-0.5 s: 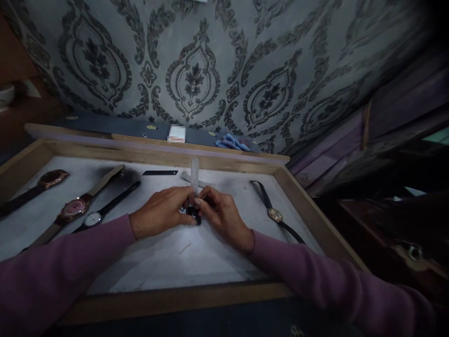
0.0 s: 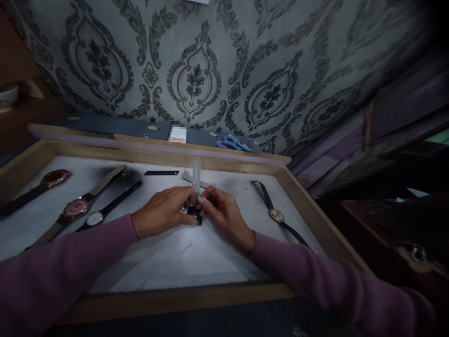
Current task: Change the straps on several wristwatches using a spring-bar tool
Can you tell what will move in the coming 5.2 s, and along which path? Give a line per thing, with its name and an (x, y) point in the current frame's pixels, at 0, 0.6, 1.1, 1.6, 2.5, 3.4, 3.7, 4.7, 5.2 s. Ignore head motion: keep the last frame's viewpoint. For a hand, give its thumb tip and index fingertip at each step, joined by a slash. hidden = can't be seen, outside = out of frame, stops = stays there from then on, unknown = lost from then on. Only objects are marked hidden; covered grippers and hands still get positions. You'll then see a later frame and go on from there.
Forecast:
black square smartwatch case: (195, 214) (195, 214) (195, 213) (195, 214) (194, 214) (196, 216) (195, 214) (213, 197) (219, 188)
grey perforated strap half: (196, 176) (196, 176) (196, 177) (197, 176) (201, 179) (201, 190) (203, 176) (192, 164) (198, 192)
thin metal spring-bar tool: hidden hidden hidden hidden hidden (216, 203) (220, 217) stops
left hand: (194, 218)/(194, 209) (194, 219)/(193, 209) (194, 218)/(192, 208) (194, 217)/(193, 208) (196, 218)/(193, 209) (194, 206)/(194, 207) (194, 199)/(192, 198) (192, 190)/(184, 195) (176, 182)/(177, 183)
right hand: (196, 198)/(200, 203) (196, 199)/(199, 204) (196, 199)/(201, 206) (196, 198)/(200, 204) (197, 199)/(202, 205) (216, 211)/(218, 212) (207, 202)/(215, 207) (205, 189)/(207, 195) (213, 186)/(216, 185)

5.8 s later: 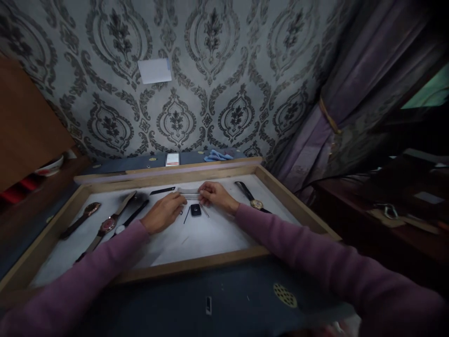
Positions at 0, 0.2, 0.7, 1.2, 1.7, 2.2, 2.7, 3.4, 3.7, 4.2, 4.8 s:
black square smartwatch case: (196, 211) (196, 211) (196, 211) (196, 211) (195, 210) (194, 202) (208, 184) (206, 194) (202, 200) (200, 207) (200, 207)
left hand: (181, 205)/(188, 206) (188, 215)/(191, 220) (183, 235)/(182, 243) (193, 213)/(195, 202) (193, 214)/(197, 198) (192, 206)/(193, 189) (171, 187)/(174, 186) (175, 199)/(174, 196) (177, 189)/(177, 188) (180, 187)/(179, 185) (184, 187)/(181, 185)
right hand: (200, 192)/(200, 192) (202, 195)/(202, 197) (203, 200)/(203, 203) (207, 209)/(208, 208) (207, 202)/(208, 206) (192, 200)/(196, 204) (205, 181)/(208, 184) (199, 192)/(202, 192) (198, 205)/(198, 201) (202, 193)/(204, 194) (188, 192)/(190, 198)

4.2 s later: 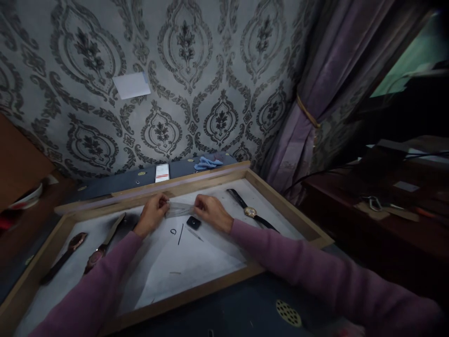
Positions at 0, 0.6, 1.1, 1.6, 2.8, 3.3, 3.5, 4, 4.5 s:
grey perforated strap half: (180, 213) hidden hidden hidden (178, 214) (179, 214) (180, 212) (176, 207) (175, 198)
grey buckle strap half: (181, 206) (175, 210) (175, 211) (172, 207) (157, 211) (161, 211) (163, 209) (157, 207) (155, 207)
left hand: (170, 205)/(169, 203) (172, 208)/(169, 205) (179, 215)/(176, 213) (180, 213)/(176, 208) (164, 201)/(163, 207) (173, 210)/(166, 215) (174, 209)/(167, 216) (171, 205)/(165, 210) (167, 204)/(163, 209)
right hand: (193, 210)/(195, 211) (178, 211)/(180, 218) (176, 215)/(178, 219) (178, 213)/(180, 213) (190, 210)/(190, 209) (191, 214)/(190, 213) (190, 214)/(190, 213) (184, 205)/(186, 211) (191, 189)/(188, 204)

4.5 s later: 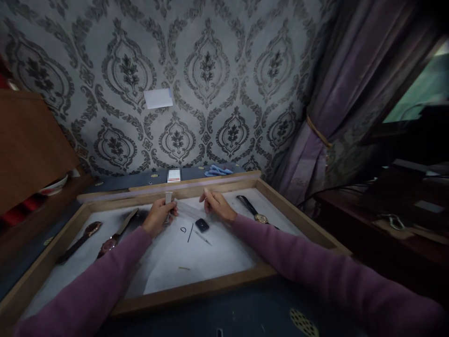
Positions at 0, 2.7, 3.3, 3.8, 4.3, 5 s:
black square smartwatch case: (202, 225) (202, 225) (202, 224) (201, 221) (204, 219) (198, 211)
grey perforated strap half: (189, 195) (195, 208) (187, 196) stops
grey buckle strap half: (168, 202) (169, 205) (172, 206) (174, 206) (176, 218) (174, 212)
left hand: (180, 201)/(176, 205) (178, 202)/(178, 201) (178, 205)/(179, 209) (182, 206)/(182, 211) (173, 217)/(178, 218) (168, 211)/(173, 211)
right hand: (204, 189)/(200, 204) (204, 206)/(205, 202) (198, 227)/(201, 222) (200, 224)/(200, 219) (202, 222)/(201, 222) (196, 214)/(192, 212)

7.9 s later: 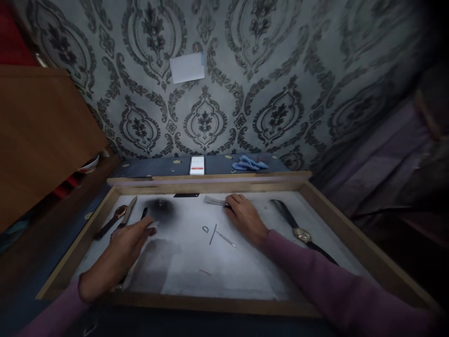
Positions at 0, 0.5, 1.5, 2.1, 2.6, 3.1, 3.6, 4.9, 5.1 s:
black square smartwatch case: (228, 206) (218, 216) (215, 225) (220, 206) (220, 222) (225, 227) (222, 233) stops
grey buckle strap half: (154, 225) (196, 205) (196, 224) (193, 226) (188, 232) (210, 234) (213, 235) (210, 236) (208, 234)
left hand: (149, 229)/(156, 232) (202, 200)/(204, 210) (206, 211)/(201, 220) (204, 210)/(198, 217) (204, 215)/(198, 221) (216, 231)/(209, 242) (217, 232)/(207, 245) (216, 233)/(208, 245) (213, 230)/(206, 243)
right hand: (226, 207)/(224, 209) (209, 210)/(210, 214) (204, 230)/(207, 227) (213, 209)/(212, 203) (208, 225)/(213, 226) (215, 233)/(224, 232) (211, 239)/(220, 237) (216, 240)/(214, 226) (219, 244)/(211, 227)

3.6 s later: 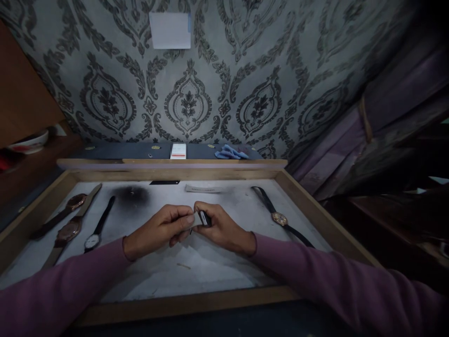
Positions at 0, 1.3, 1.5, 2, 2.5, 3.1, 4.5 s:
black square smartwatch case: (205, 218) (205, 218) (206, 217) (207, 219) (205, 208) stops
grey buckle strap half: (195, 221) (191, 222) (189, 220) (190, 222) (181, 218) (179, 215) (186, 211)
left hand: (199, 217)/(187, 233) (198, 218)/(188, 233) (195, 215)/(186, 231) (195, 216)/(189, 232) (196, 209)/(190, 220) (191, 201)/(189, 218) (192, 202)/(188, 216)
right hand: (191, 227)/(203, 223) (197, 227)/(195, 211) (201, 231)/(193, 212) (202, 228)/(192, 206) (197, 208)/(194, 208) (200, 199)/(194, 207) (194, 215)/(196, 211)

